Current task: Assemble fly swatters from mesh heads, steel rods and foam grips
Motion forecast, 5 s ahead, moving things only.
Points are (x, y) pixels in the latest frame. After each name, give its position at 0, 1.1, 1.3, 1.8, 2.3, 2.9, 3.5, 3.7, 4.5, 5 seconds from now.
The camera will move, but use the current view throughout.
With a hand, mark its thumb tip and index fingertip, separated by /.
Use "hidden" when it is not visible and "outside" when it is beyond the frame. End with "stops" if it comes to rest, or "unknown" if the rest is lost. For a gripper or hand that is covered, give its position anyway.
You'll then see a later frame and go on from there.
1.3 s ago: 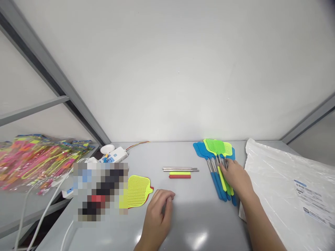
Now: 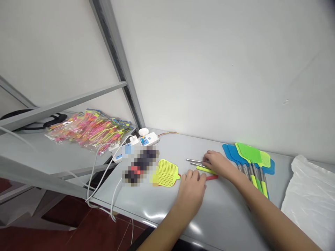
red foam grip: (207, 178) (190, 188) (189, 189) (194, 203) (171, 208) (138, 198) (155, 194) (157, 196) (151, 197) (166, 183)
telescopic steel rod: (203, 162) (218, 184) (217, 184) (201, 193) (186, 202) (142, 184) (167, 175) (171, 178) (165, 179) (173, 160)
red mesh swatter head: (178, 175) (178, 175) (178, 175) (178, 175) (178, 175) (175, 175) (172, 175) (169, 168) (181, 169) (217, 177)
left hand: (203, 185)/(205, 180) (182, 193)/(186, 190) (182, 196)/(186, 193) (191, 208)/(192, 215) (171, 210)/(167, 221) (143, 196)/(141, 208) (158, 193)/(162, 192) (160, 194)/(164, 193) (155, 197)/(159, 192) (171, 180)/(176, 177)
right hand: (205, 161)/(205, 163) (240, 181)/(224, 180) (241, 181)/(225, 182) (209, 197)/(204, 202) (198, 194)/(198, 203) (172, 183)/(174, 169) (174, 177)/(178, 181) (174, 174)/(178, 181) (191, 170)/(195, 177) (235, 170)/(236, 166)

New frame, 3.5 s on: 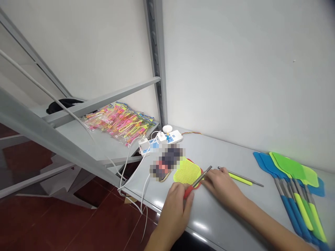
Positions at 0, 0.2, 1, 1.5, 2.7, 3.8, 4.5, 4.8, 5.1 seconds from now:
red foam grip: (187, 193) (189, 195) (183, 195) (202, 184) (222, 202) (220, 203) (218, 206) (220, 207) (229, 211)
telescopic steel rod: (202, 176) (206, 180) (198, 179) (209, 161) (244, 195) (246, 204) (244, 205) (246, 208) (258, 214)
red mesh swatter head: (199, 176) (196, 168) (211, 172) (267, 188) outside outside (333, 222) outside outside
left hand: (192, 193)/(194, 192) (194, 194)/(196, 193) (188, 196)/(190, 191) (208, 182)/(211, 180) (229, 201)/(218, 210) (228, 206)/(214, 209) (226, 208)/(212, 212) (229, 210)/(215, 214) (239, 214)/(224, 221)
right hand: (203, 178)/(207, 183) (204, 176)/(208, 183) (227, 174)/(230, 182) (299, 185)/(296, 179) outside outside outside outside outside

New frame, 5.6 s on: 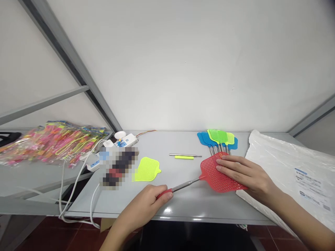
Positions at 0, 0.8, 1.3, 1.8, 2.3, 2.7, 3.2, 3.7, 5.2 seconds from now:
red foam grip: (163, 194) (153, 202) hidden hidden hidden hidden hidden hidden (196, 181)
telescopic steel rod: (185, 185) (174, 189) (180, 175) (169, 175) (173, 170) (206, 160) (201, 164) (191, 168) (190, 155)
red mesh swatter head: (221, 174) (207, 177) (204, 154) (183, 146) (187, 144) (229, 134) (217, 141) (207, 142) (184, 132)
left hand: (172, 193)/(161, 206) (166, 197)/(159, 209) (174, 185)/(169, 195) (165, 183)/(163, 198) (169, 179)/(167, 192) (202, 168)/(199, 177) (198, 167)/(199, 181) (185, 173)/(185, 187) (186, 145)/(193, 150)
right hand: (233, 175)/(218, 168) (217, 175)/(201, 173) (217, 153)/(215, 141) (178, 148)/(182, 155) (183, 145)/(185, 153) (224, 135)/(222, 145) (209, 149)/(209, 159) (199, 151)/(197, 159) (189, 154)/(189, 166)

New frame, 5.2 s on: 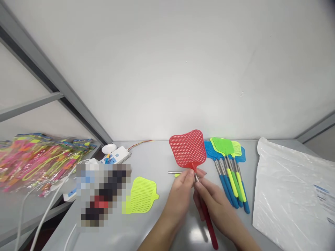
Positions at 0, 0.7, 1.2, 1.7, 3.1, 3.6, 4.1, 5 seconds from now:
telescopic steel rod: (198, 183) (168, 171) (157, 177) (157, 161) (170, 155) (163, 146) (158, 141) (172, 164)
red mesh swatter head: (188, 149) (127, 134) (61, 131) (36, 100) (16, 94) (54, 96) (71, 102) (80, 132)
left hand: (192, 170)/(200, 174) (171, 171)/(182, 179) (127, 165)/(143, 169) (158, 160)/(171, 171) (158, 144)/(171, 152) (219, 164)/(232, 171) (201, 155)/(213, 159) (123, 150)/(138, 146)
right hand: (196, 181)/(196, 198) (190, 194)/(196, 209) (211, 209)/(218, 223) (229, 205)/(232, 215) (273, 197)/(271, 203) (262, 189)/(259, 195) (264, 186)/(262, 190) (246, 188)/(245, 192)

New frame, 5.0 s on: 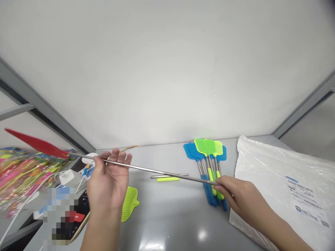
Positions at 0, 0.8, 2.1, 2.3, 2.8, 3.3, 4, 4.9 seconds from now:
telescopic steel rod: (145, 169) (169, 189) (218, 167) stops
red mesh swatter head: (39, 145) (68, 165) (213, 149) stops
yellow foam grip: (168, 179) (168, 179) (168, 179) (168, 179) (168, 179) (166, 192) (168, 202) (157, 207)
telescopic steel rod: (170, 176) (170, 176) (170, 176) (170, 176) (170, 176) (167, 185) (196, 182) (190, 180)
left hand: (94, 160)/(108, 155) (69, 174)/(74, 172) (176, 183)/(178, 177) (176, 186)/(178, 180) (168, 186)/(170, 178) (159, 207)/(162, 194) (158, 208)/(166, 202) (156, 208)/(150, 223)
right hand: (218, 187)/(219, 191) (224, 215)/(225, 212) (221, 170)/(221, 175) (216, 169)/(216, 172) (202, 172)/(201, 169) (171, 184)/(171, 183) (201, 193)/(201, 184) (198, 167)/(193, 173)

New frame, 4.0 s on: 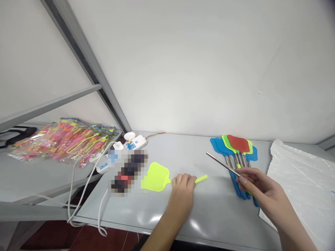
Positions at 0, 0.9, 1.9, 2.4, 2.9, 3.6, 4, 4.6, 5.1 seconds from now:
yellow foam grip: (198, 181) (191, 181) (189, 182) (151, 201) hidden hidden hidden hidden hidden
telescopic steel rod: (229, 169) (228, 165) (201, 165) (153, 181) (146, 172) (182, 170) (193, 177) (193, 177) (196, 176)
yellow mesh swatter head: (157, 177) (157, 177) (157, 177) (157, 177) (163, 173) (209, 155) (214, 149) (211, 152) (215, 151)
left hand: (191, 183)/(197, 180) (192, 181)/(186, 192) (189, 184)/(189, 196) (148, 202)/(154, 208) (143, 181)/(147, 194) (180, 180)/(185, 178) (190, 187)/(194, 183) (191, 186)/(195, 179) (194, 185)/(195, 178)
right hand: (241, 177)/(237, 171) (243, 153)/(235, 158) (197, 161)/(195, 169) (150, 186)/(150, 184) (162, 180)/(168, 173) (203, 157)/(201, 159) (208, 155)/(205, 159) (204, 157)/(191, 162) (206, 155)/(194, 159)

